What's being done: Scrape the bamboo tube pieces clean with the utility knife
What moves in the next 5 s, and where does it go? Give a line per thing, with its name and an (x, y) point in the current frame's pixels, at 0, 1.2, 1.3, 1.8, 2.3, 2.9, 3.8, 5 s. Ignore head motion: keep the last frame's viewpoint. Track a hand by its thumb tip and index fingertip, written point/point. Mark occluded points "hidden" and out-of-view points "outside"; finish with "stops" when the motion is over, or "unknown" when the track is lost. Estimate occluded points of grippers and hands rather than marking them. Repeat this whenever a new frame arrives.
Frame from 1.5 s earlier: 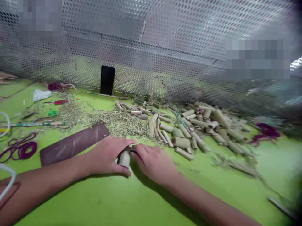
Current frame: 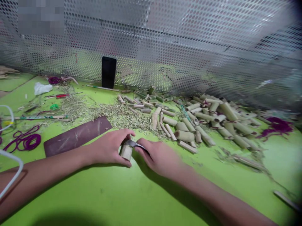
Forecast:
red and black utility knife: (140, 146) (139, 145) (139, 145) (140, 145) (144, 149) (143, 146) (157, 132) (141, 144)
left hand: (130, 167)/(135, 137) (133, 168)/(141, 135) (133, 168)/(141, 135) (136, 169)/(133, 145) (135, 169)/(136, 147) (134, 170)/(141, 134) (134, 164)/(140, 132) (136, 165)/(135, 142)
right hand: (137, 146)/(138, 151) (139, 145)/(141, 148) (138, 145)/(140, 149) (136, 146)/(138, 149) (138, 150)/(138, 155) (136, 149)/(133, 150) (150, 132)/(149, 130) (137, 145)/(139, 148)

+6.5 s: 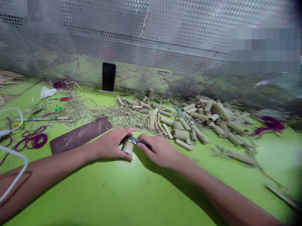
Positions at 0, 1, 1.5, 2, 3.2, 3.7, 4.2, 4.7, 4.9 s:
right hand: (139, 143)/(139, 147) (138, 144)/(136, 148) (137, 145)/(135, 147) (138, 146)/(135, 146) (138, 149)/(131, 146) (138, 149)/(132, 145) (139, 147)/(132, 144) (139, 147)/(133, 143) (144, 144)/(137, 141)

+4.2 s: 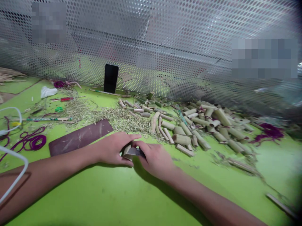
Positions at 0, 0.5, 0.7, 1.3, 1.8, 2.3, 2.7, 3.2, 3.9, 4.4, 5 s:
red and black utility knife: (140, 153) (140, 152) (145, 150) (149, 146) (146, 147) (147, 149) (146, 148) (144, 146) (138, 145) (139, 147) (137, 145)
left hand: (134, 168)/(142, 138) (134, 167)/(141, 138) (131, 167)/(141, 138) (132, 168)/(141, 137) (132, 167)/(142, 139) (135, 164)/(141, 137) (135, 164)/(140, 139) (135, 164)/(138, 140) (134, 166)/(137, 140) (135, 166)/(135, 146) (134, 165)/(136, 143)
right hand: (139, 151)/(132, 148) (140, 151)/(133, 147) (144, 148)/(137, 145) (149, 145)/(141, 142) (146, 144)/(141, 144) (145, 148)/(140, 145) (142, 148)/(142, 147) (146, 145)/(143, 147) (135, 145)/(137, 146) (136, 146)/(138, 150) (134, 146)/(135, 147)

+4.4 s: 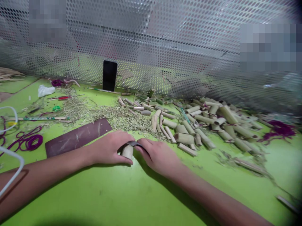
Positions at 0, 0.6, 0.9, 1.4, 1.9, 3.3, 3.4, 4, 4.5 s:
red and black utility knife: (140, 146) (137, 144) (139, 145) (141, 147) (144, 147) (141, 151) (141, 151) (159, 140) (151, 140)
left hand: (134, 166)/(135, 145) (134, 165)/(136, 142) (135, 164)/(134, 146) (135, 167)/(137, 145) (134, 167)/(140, 134) (133, 169)/(140, 141) (133, 170)/(141, 142) (133, 160)/(138, 133) (131, 157)/(136, 139)
right hand: (136, 145)/(138, 148) (134, 145)/(135, 146) (135, 145)/(138, 148) (138, 146)/(139, 149) (137, 147)/(136, 144) (141, 151)/(134, 147) (140, 151)/(134, 147) (150, 137)/(147, 140) (147, 141)/(143, 136)

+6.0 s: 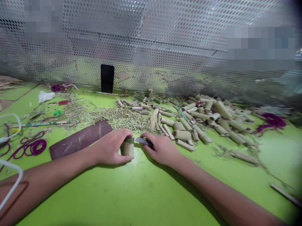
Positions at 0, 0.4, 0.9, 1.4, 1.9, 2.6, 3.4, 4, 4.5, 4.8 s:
short pale bamboo tube: (128, 148) (128, 148) (129, 154) stops
red and black utility knife: (146, 143) (147, 142) (147, 143) (147, 144) (176, 150) stops
left hand: (131, 157)/(132, 140) (131, 157)/(132, 140) (138, 160)/(135, 137) (105, 108)/(119, 115) (104, 109)/(124, 112) (112, 114)/(132, 119) (118, 121)/(136, 127) (116, 121)/(135, 126) (113, 116)/(133, 121) (110, 113)/(129, 116)
right hand: (145, 144)/(142, 141) (145, 143)/(141, 141) (145, 144)/(141, 141) (143, 143)/(141, 143) (130, 174)/(119, 149) (138, 144)/(138, 120) (126, 172)/(116, 144) (130, 155)/(126, 129) (133, 161)/(127, 134) (141, 145)/(136, 125)

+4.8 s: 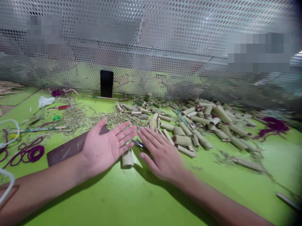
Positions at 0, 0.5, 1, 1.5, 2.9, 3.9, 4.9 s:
red and black utility knife: (143, 146) (143, 146) (143, 147) (143, 148) (144, 147) (139, 151) (133, 150)
left hand: (109, 118)/(128, 121) (146, 181)/(144, 193) (137, 189)/(137, 161) (135, 163)/(134, 143) (131, 168)/(134, 143) (134, 174)/(137, 146) (134, 172)/(137, 143)
right hand: (140, 151)/(135, 130) (137, 156)/(132, 138) (137, 154)/(132, 140) (139, 149)/(139, 147) (142, 147)/(144, 149) (138, 153)/(135, 149) (137, 152)/(135, 151)

